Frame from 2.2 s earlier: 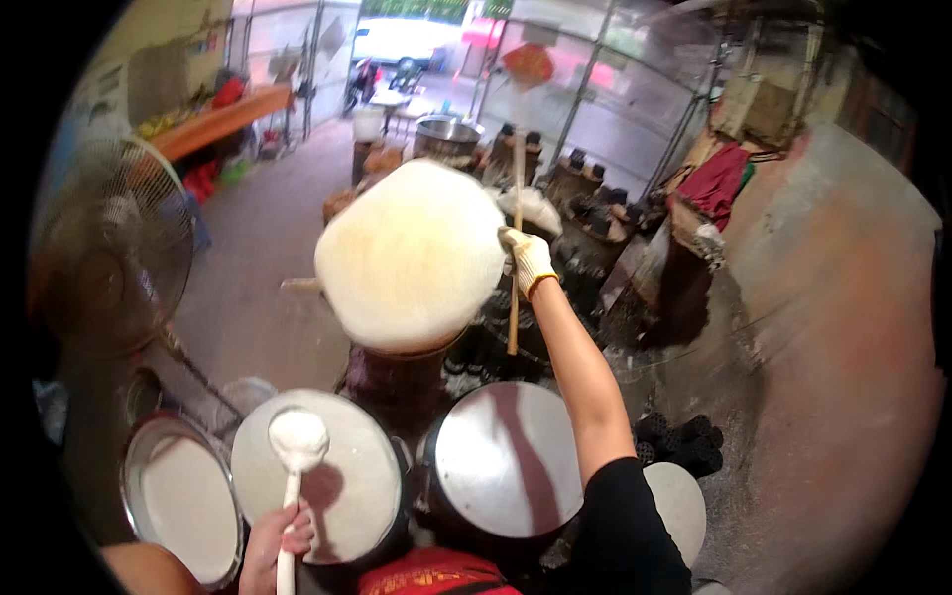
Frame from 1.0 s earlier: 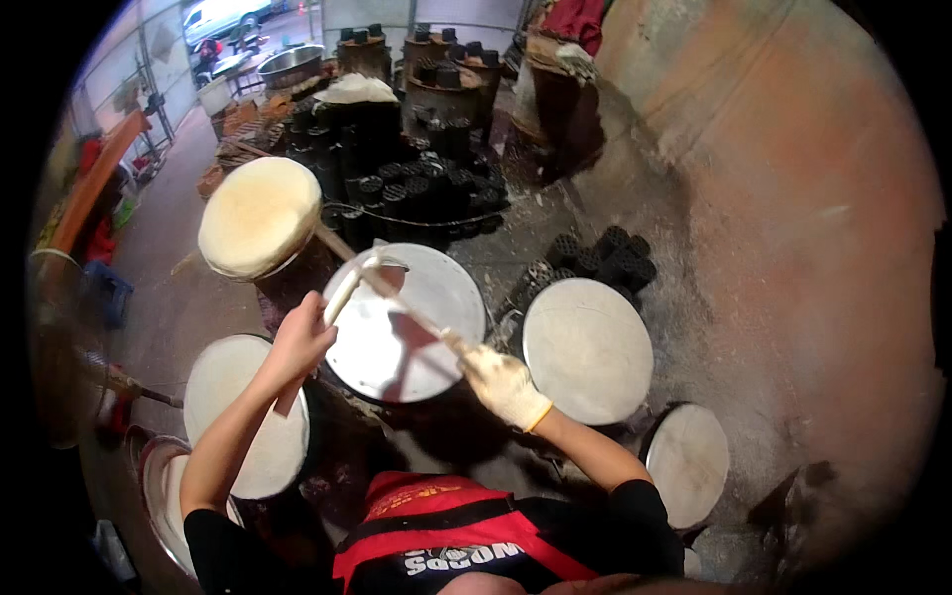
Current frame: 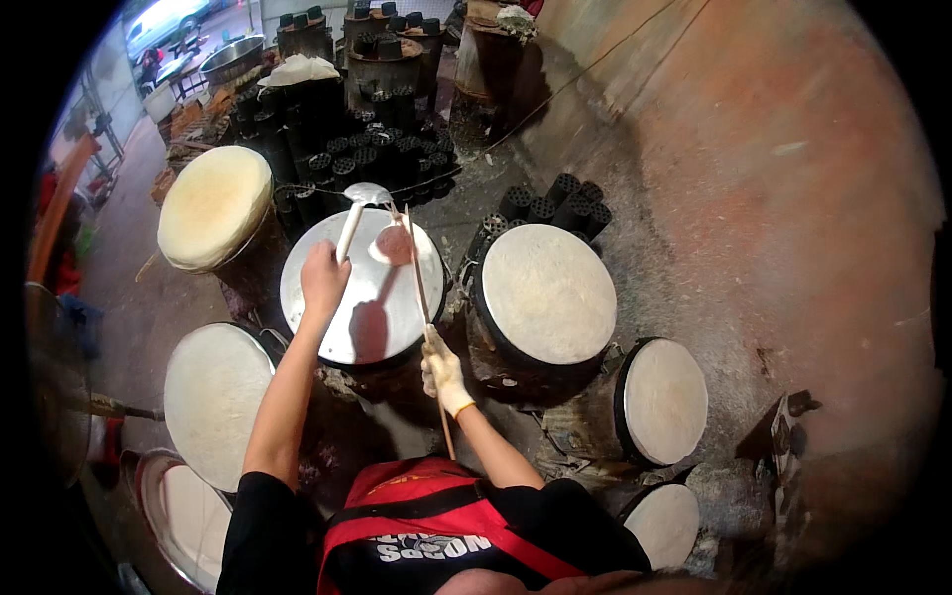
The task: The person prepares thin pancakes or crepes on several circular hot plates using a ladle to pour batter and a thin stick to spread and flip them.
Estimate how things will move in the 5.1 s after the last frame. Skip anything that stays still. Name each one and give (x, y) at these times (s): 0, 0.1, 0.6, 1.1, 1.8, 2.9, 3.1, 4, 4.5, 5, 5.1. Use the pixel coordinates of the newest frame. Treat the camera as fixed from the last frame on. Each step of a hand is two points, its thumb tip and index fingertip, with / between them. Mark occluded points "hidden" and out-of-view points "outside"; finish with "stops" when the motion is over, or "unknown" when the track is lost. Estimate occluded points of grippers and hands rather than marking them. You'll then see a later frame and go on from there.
metal ladle with white handle: (350, 228) (329, 240) (284, 357) (262, 409) (295, 436) (278, 437) (269, 408) (224, 476) (230, 455) (238, 394) (235, 385)
long wooden spreading stick: (428, 330) (435, 336) (426, 344) (412, 340) (393, 296) (450, 324) (422, 359) (349, 402) (391, 396) (424, 375) (438, 364)
left hand: (343, 262)/(333, 260) (330, 272)/(317, 275) (281, 378)/(296, 389) (276, 432)/(287, 440) (322, 452)/(322, 455) (300, 453)/(299, 458) (284, 432)/(282, 440) (238, 497)/(241, 496) (250, 481)/(252, 476) (253, 433)/(256, 429) (250, 424)/(253, 420)
right hand: (432, 350)/(431, 333) (436, 355)/(436, 338) (422, 348)/(423, 335) (411, 336)/(407, 327) (405, 305)/(397, 295) (472, 338)/(460, 334) (470, 379)/(460, 379) (349, 409)/(351, 397) (396, 408)/(392, 392) (436, 385)/(428, 378) (445, 375)/(437, 368)

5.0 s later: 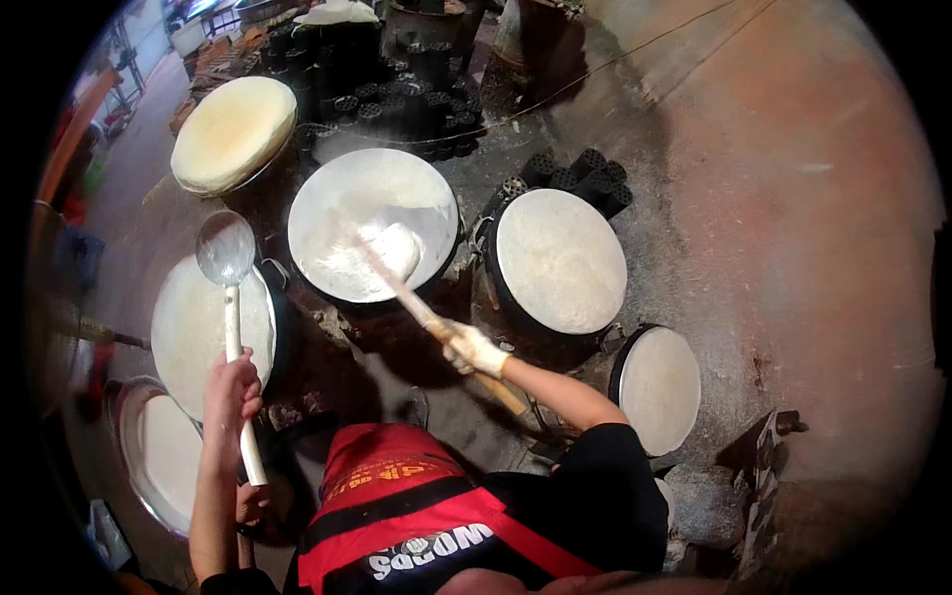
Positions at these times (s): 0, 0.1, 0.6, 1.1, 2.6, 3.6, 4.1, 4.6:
metal ladle with white handle: (232, 312) (230, 301) (242, 257) (273, 242) (294, 293) (337, 264) (326, 251) (271, 283)
long wooden spreading stick: (428, 318) (444, 308) (464, 308) (458, 311) (408, 291) (422, 311) (427, 313) (436, 318)
left hand: (242, 355)/(246, 352) (240, 344)/(244, 342) (242, 295)/(247, 295) (265, 282)/(270, 287) (291, 320)/(298, 323) (352, 283)/(348, 287) (324, 264)/(328, 269) (269, 328)/(279, 325)
right hand: (440, 329)/(432, 321) (451, 320)/(443, 313) (475, 330)/(468, 321) (471, 321)/(461, 316) (414, 307)/(415, 293) (424, 331)/(426, 317) (424, 322)/(429, 302) (433, 336)/(442, 314)

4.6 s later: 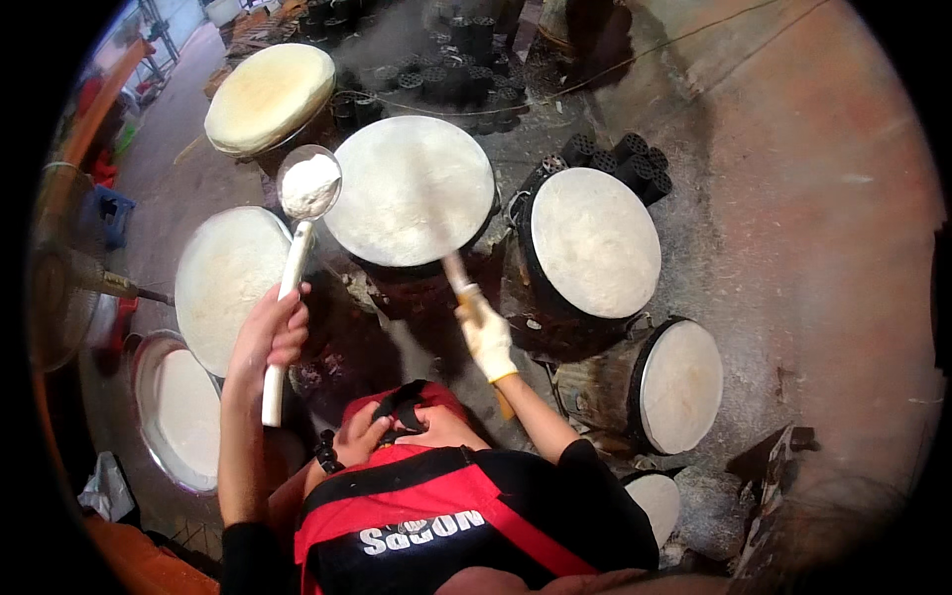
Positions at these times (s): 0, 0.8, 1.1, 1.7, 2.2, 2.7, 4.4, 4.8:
metal ladle with white handle: (299, 250) (134, 306) (128, 317) (137, 469) (146, 469) (151, 436) (197, 375) (120, 381)
long wooden spreading stick: (466, 295) (357, 224) (370, 214) (218, 284) (226, 353) outside (189, 368) (170, 366)
thin round crepe: (235, 290) (235, 290) (235, 290) (235, 290) (235, 290) (230, 46) (281, 33) (281, 33)
left hand: (294, 294)/(304, 292) (128, 323)/(144, 308) (147, 384)/(164, 378) (144, 491)/(150, 478) (158, 486)/(162, 479) (157, 451)/(161, 442) (203, 375)/(205, 374) (126, 384)/(127, 379)
right hand: (461, 312)/(472, 291) (348, 231)/(357, 237) (347, 219)/(356, 226) (250, 307)/(250, 300) (262, 342)/(257, 329) outside (214, 372)/(197, 356) (226, 377)/(198, 357)

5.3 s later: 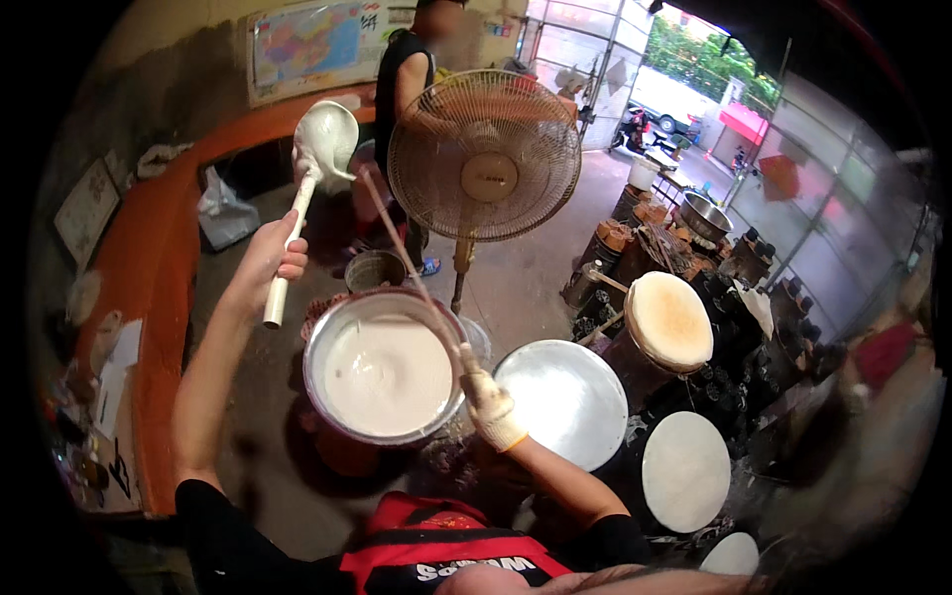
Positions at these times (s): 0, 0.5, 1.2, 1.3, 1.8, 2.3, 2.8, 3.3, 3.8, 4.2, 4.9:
metal ladle with white handle: (305, 193) (387, 321) (578, 405) (582, 400) (541, 348) (397, 401) (374, 411) (400, 448) (396, 472) (386, 483) (408, 435)
long wooden spreading stick: (439, 315) (496, 404) (587, 483) (581, 486) (571, 478) (566, 473) (571, 471) (577, 461) (582, 457) (569, 441) (540, 469)
left hand: (297, 217)/(308, 231) (378, 317)/(375, 330) (567, 424)/(564, 414) (568, 418)/(564, 409) (523, 371)/(520, 380) (398, 424)/(391, 428) (389, 430)/(388, 434) (413, 465)/(412, 471) (413, 486)/(414, 490) (404, 499)/(403, 504) (412, 456)/(412, 457)
right hand: (469, 391)/(469, 351) (504, 464)/(507, 446) (577, 504)/(593, 493) (565, 499)/(580, 489) (563, 478)/(571, 475) (558, 471)/(566, 466) (566, 467)/(573, 464) (575, 461)/(576, 457) (586, 458)/(584, 449) (592, 457)/(584, 449) (549, 505)/(551, 493)

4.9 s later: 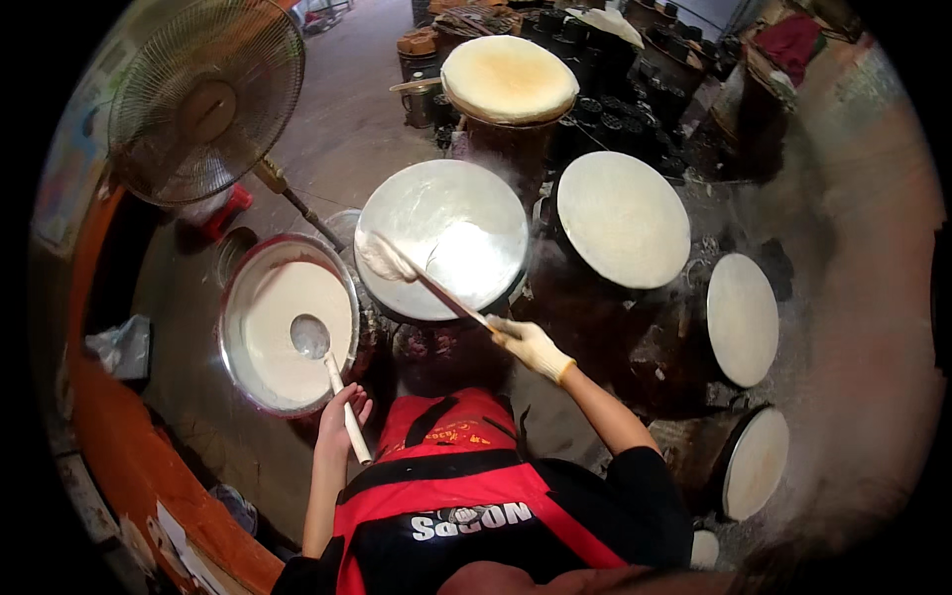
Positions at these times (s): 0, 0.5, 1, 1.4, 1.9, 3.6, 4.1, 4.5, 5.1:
metal ladle with white handle: (333, 375) (282, 427) (291, 426) (303, 409) (329, 401) (388, 355) (386, 334) (413, 293) (333, 327)
long wooden spreading stick: (464, 308) (364, 266) (403, 334) (381, 326) (413, 343) (514, 312) (485, 317) (469, 341) (496, 344)
left hand: (352, 388)/(352, 389) (305, 448)/(306, 446) (308, 444)/(312, 436) (319, 428)/(323, 422) (348, 423)/(352, 413) (386, 373)/(398, 379) (387, 347)/(393, 358) (427, 316)/(425, 318) (341, 340)/(336, 348)
right hand: (499, 337)/(494, 321) (360, 285)/(361, 280) (405, 340)/(400, 340) (386, 333)/(388, 325) (415, 350)/(417, 341) (491, 321)/(495, 307) (499, 344)/(503, 328) (469, 358)/(470, 346) (465, 371)/(479, 355)

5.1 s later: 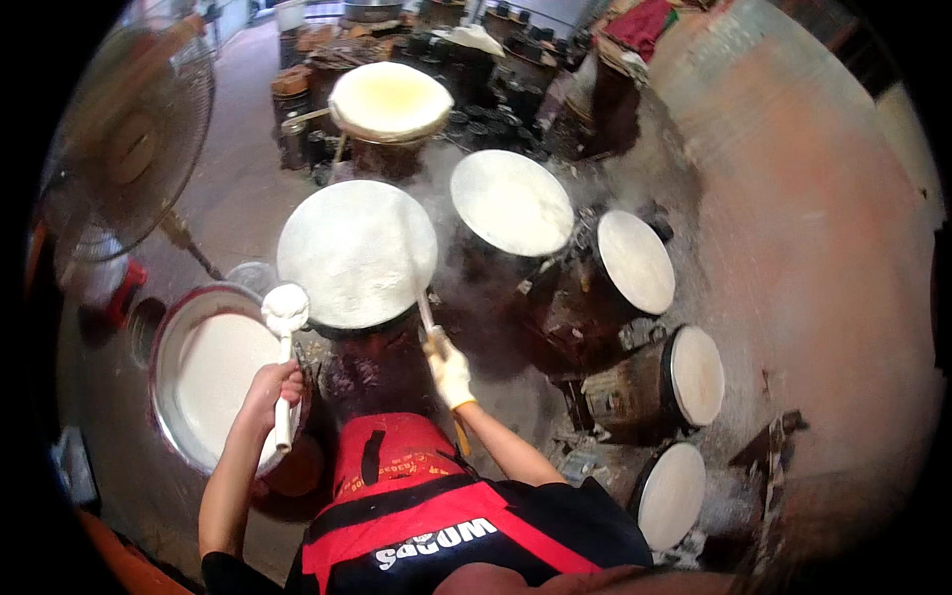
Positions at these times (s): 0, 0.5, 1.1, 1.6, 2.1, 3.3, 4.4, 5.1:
metal ladle with white handle: (284, 350) (481, 311) (649, 334) (681, 287) (701, 293) (696, 346) (706, 364) (700, 322)
long wooden spreading stick: (433, 330) (555, 382) (685, 417) (703, 415) (754, 440) (693, 547) (681, 410) (685, 374)
thin round crepe: (696, 375) (696, 375) (696, 375) (696, 375) (727, 379) (717, 576) (734, 546) (734, 546)
left hand: (295, 360)/(293, 369) (462, 325)/(461, 330) (646, 331)/(641, 343) (679, 287)/(673, 295) (699, 293)/(695, 298) (691, 345)/(689, 352) (696, 366)/(696, 361) (696, 322)/(689, 328)
right hand: (414, 362)/(420, 346) (538, 397)/(540, 395) (681, 420)/(676, 425) (699, 407)/(688, 414) (730, 432)/(729, 431) (683, 563)/(690, 567) (661, 412)/(665, 420) (682, 371)/(691, 374)

